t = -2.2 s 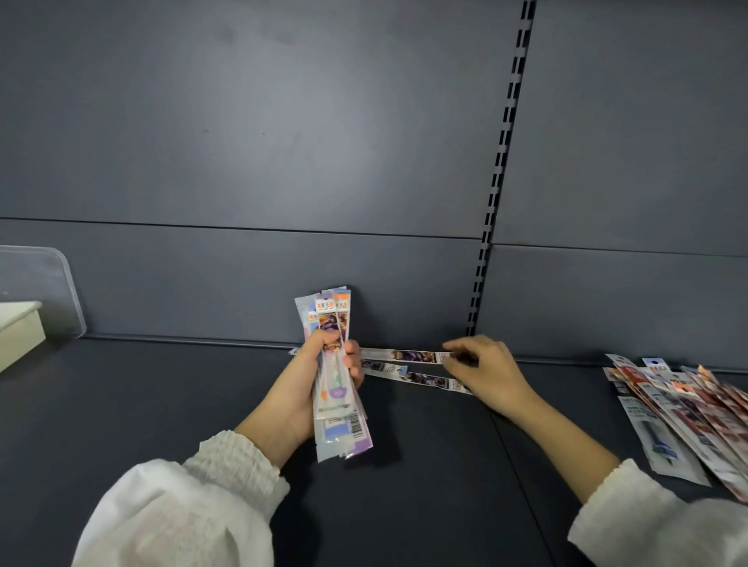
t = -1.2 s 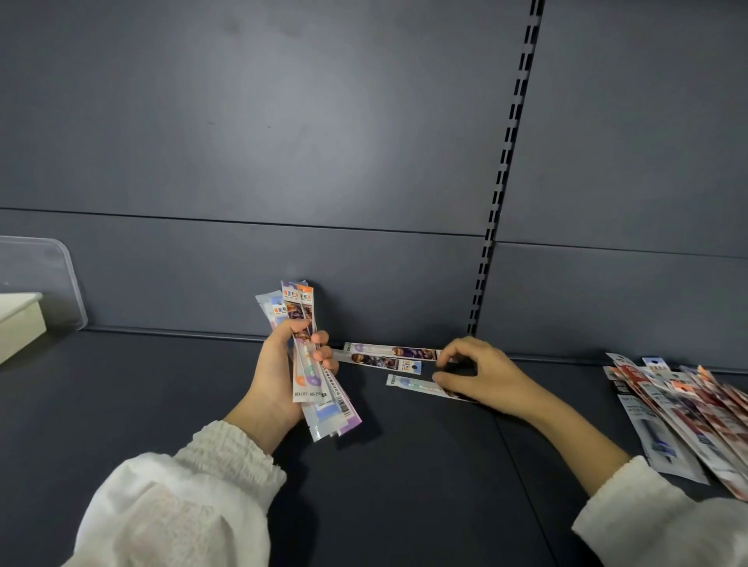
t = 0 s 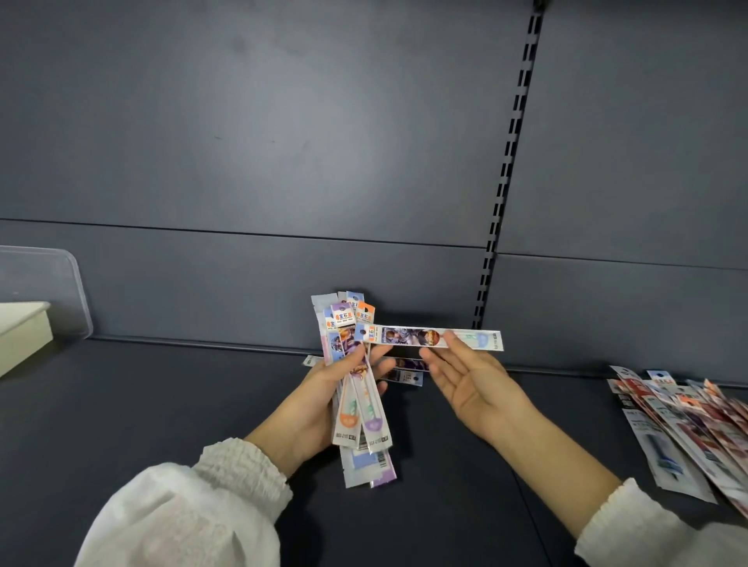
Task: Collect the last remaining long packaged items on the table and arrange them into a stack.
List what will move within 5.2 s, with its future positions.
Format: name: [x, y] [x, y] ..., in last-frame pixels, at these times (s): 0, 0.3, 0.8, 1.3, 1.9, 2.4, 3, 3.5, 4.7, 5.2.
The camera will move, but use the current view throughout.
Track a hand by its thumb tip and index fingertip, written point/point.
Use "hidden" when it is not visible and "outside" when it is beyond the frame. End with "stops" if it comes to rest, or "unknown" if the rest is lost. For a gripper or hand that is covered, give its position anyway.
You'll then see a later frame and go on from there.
small bundle of long pen refill packets: [355, 388] [344, 378] [343, 376] [333, 369] [301, 363] [341, 387] [346, 387] [330, 382] [375, 416] [385, 341]
long refill packet with blue tab and green print: [430, 338] [399, 345] [386, 392] [345, 345] hidden hidden hidden hidden hidden hidden
long refill packet with blue tab: [388, 374] hidden hidden hidden [374, 373] [434, 368] [349, 376] hidden hidden hidden
long refill packet with purple tab: [403, 364] [403, 364] [403, 364] [403, 364] [403, 364] [403, 364] [419, 380] [419, 355] [386, 407] hidden
left hand: [369, 348]/[382, 339] [353, 338]/[361, 330] [355, 335]/[365, 331] [341, 327]/[356, 324] [313, 324]/[306, 332] [363, 347]/[377, 348] [367, 350]/[368, 349] [358, 359]/[355, 345] [422, 386]/[420, 376] [420, 358]/[423, 331]
right hand: [439, 334]/[434, 333] [409, 348]/[404, 347] [380, 370]/[382, 369] [385, 343]/[373, 351] [415, 381]/[415, 379] [448, 316]/[443, 309] [432, 351]/[432, 365] [449, 343]/[448, 336] [395, 331]/[402, 302] [387, 268]/[385, 228]

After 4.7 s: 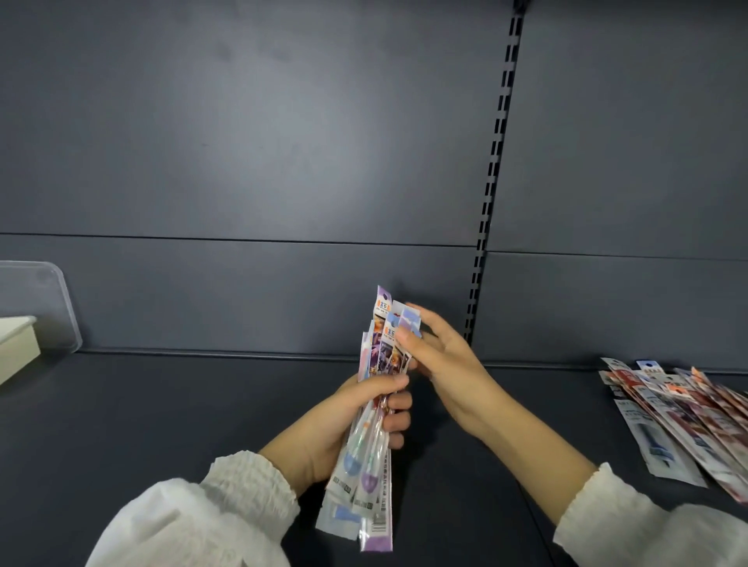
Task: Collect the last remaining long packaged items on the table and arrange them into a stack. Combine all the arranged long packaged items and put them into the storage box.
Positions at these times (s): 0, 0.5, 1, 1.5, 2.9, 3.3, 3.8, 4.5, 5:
small bundle of long pen refill packets: [373, 419] [380, 343] [384, 360] [389, 383] [635, 418] [661, 423] hidden hidden hidden
large pile of long pen refill packets: [685, 423] [685, 423] [685, 423] [685, 423] [685, 423] [672, 435] [650, 428] [645, 417] [637, 413]
left hand: [418, 386]/[416, 377] [415, 358]/[417, 331] [423, 391]/[422, 381] [424, 415]/[424, 415] [671, 386]/[600, 352] [709, 395]/[617, 356] [727, 402]/[709, 379] [702, 395]/[665, 347] [729, 391]/[611, 334]
right hand: [389, 332]/[396, 304] [379, 271]/[376, 231] [379, 288]/[375, 252] [384, 319]/[380, 290] outside/[728, 349] [739, 349]/[709, 366] [702, 369]/[676, 352] [713, 378]/[667, 356] [678, 395]/[668, 361]

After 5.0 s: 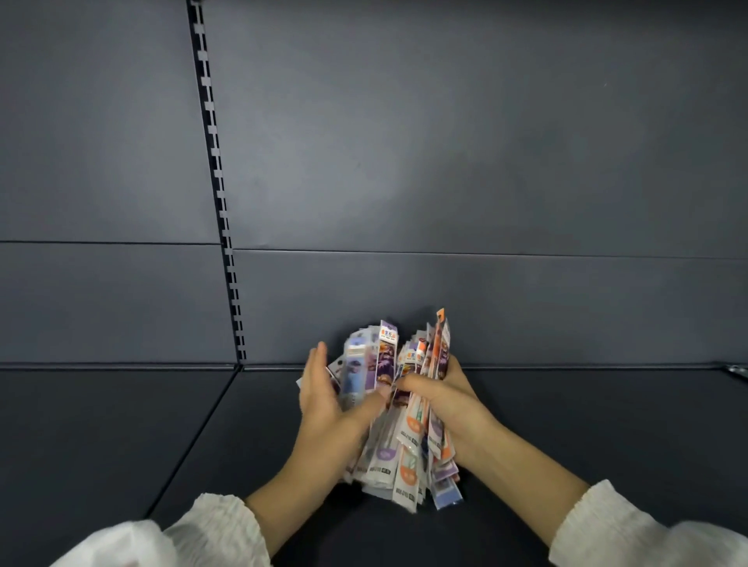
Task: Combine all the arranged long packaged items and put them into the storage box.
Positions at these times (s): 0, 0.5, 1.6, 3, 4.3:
large pile of long pen refill packets: [397, 412] [392, 419] [404, 416] [365, 334] [345, 365]
left hand: [398, 386]/[327, 330] [371, 383]/[357, 374] [374, 377]/[370, 357] [377, 406]/[369, 323] [357, 428]/[374, 396]
right hand: [391, 391]/[407, 356] [379, 393]/[399, 359] [391, 378]/[421, 352] [361, 306]/[362, 269] [330, 335]/[350, 283]

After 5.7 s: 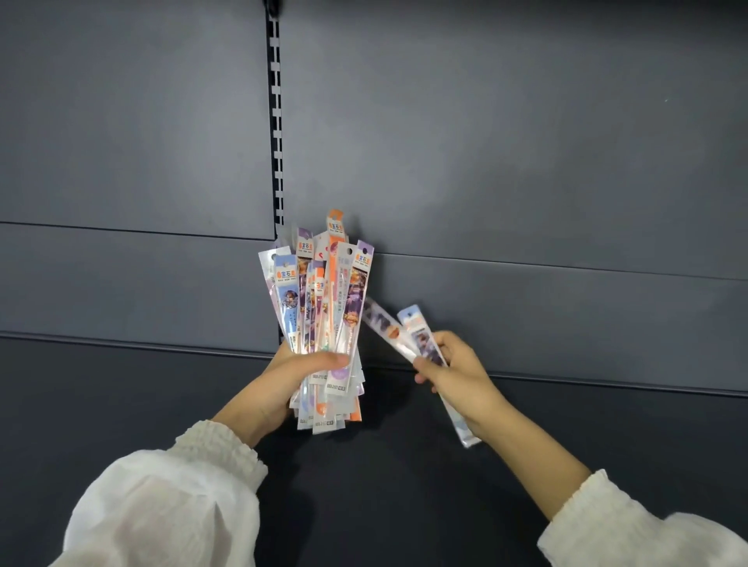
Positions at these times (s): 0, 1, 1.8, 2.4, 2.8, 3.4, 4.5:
large pile of long pen refill packets: [320, 325] [341, 328] [362, 339] [382, 337] [317, 324] outside outside
left hand: [347, 364]/[336, 327] [378, 374]/[359, 325] [387, 393]/[373, 321] [403, 406]/[383, 323] [348, 388]/[332, 298] outside outside
right hand: [416, 362]/[413, 351] [387, 348]/[392, 322] [377, 310]/[362, 295] [343, 331]/[390, 285] [280, 291]/[305, 272] outside outside

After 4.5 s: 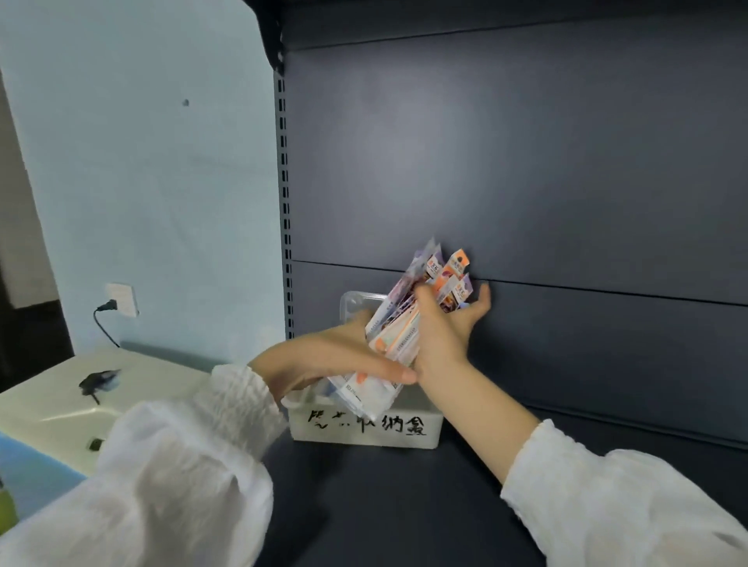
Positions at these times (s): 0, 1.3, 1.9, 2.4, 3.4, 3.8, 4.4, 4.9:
large pile of long pen refill packets: [400, 333] [349, 355] [340, 363] [349, 368] [349, 374] [358, 381] [367, 382] [360, 381]
left hand: [410, 379]/[421, 342] [333, 396]/[364, 335] [338, 348]/[356, 340] [348, 393]/[375, 350] [347, 389]/[377, 369] [363, 402]/[388, 384] [372, 409]/[399, 394] [356, 362]/[370, 345]
right hand: [418, 289]/[481, 284] [438, 326]/[442, 323] [426, 339]/[415, 342] [445, 341]/[444, 337] [426, 360]/[409, 346] [420, 382]/[409, 370] [444, 363]/[431, 368] [439, 387]/[437, 404]

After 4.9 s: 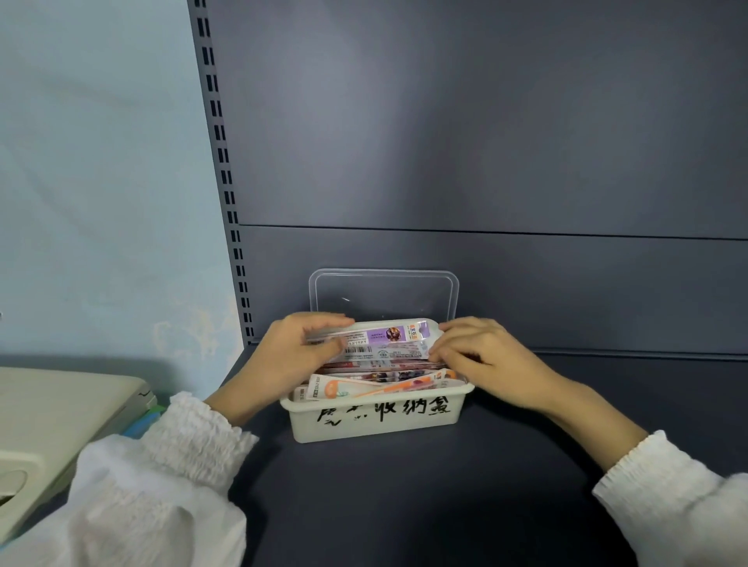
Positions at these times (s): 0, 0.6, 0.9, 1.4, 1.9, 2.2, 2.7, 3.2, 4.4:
clear plastic lid: [383, 304] [383, 301] [371, 296] [374, 353] [375, 360] [376, 357] [379, 363] [381, 362] [375, 360]
left hand: [348, 339]/[360, 318] [310, 295]/[300, 277] [304, 289]/[295, 269] [280, 334]/[312, 332] [303, 338]/[307, 317] [303, 350]/[293, 317] [315, 365]/[299, 322] [315, 349]/[300, 316] [309, 319]/[319, 339]
right hand: [442, 351]/[439, 369] [460, 297]/[462, 273] [457, 294]/[456, 261] [473, 314]/[447, 306] [439, 341]/[424, 319] [442, 339]/[422, 317] [450, 346]/[425, 323] [441, 349]/[420, 325] [435, 326]/[429, 335]

